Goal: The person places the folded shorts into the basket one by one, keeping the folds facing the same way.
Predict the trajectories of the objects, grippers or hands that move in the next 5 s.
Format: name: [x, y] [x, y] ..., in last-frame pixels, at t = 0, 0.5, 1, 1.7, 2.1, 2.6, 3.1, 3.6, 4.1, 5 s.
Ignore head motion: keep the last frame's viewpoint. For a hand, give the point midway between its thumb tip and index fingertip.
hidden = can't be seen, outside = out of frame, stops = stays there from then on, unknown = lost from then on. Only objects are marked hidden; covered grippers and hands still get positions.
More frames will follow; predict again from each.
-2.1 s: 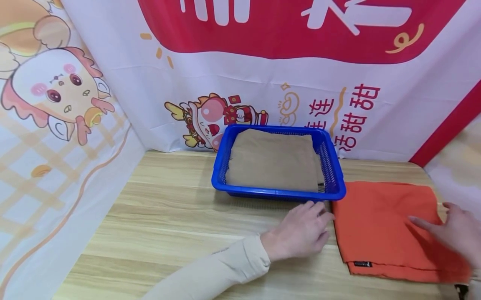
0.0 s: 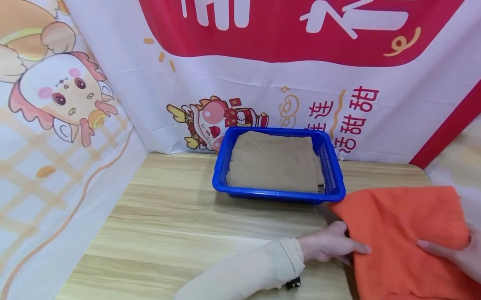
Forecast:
folded orange shorts: [407, 243] [417, 233] [404, 214] [348, 183] [323, 170] [302, 153] [290, 143] [287, 144] [280, 155] [277, 160]
left hand: [364, 243] [372, 250] [348, 222] [294, 180] [270, 161] [252, 142] [247, 132] [247, 134] [244, 143] [240, 149]

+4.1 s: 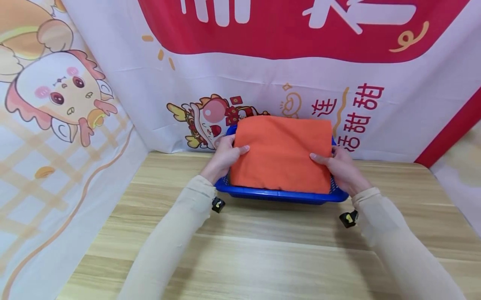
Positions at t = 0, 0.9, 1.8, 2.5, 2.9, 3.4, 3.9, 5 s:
left hand: [245, 142] [241, 149] [260, 148] [263, 157] [264, 159] [266, 164] unknown
right hand: [309, 150] [307, 155] [291, 151] [288, 157] [288, 159] [287, 164] stops

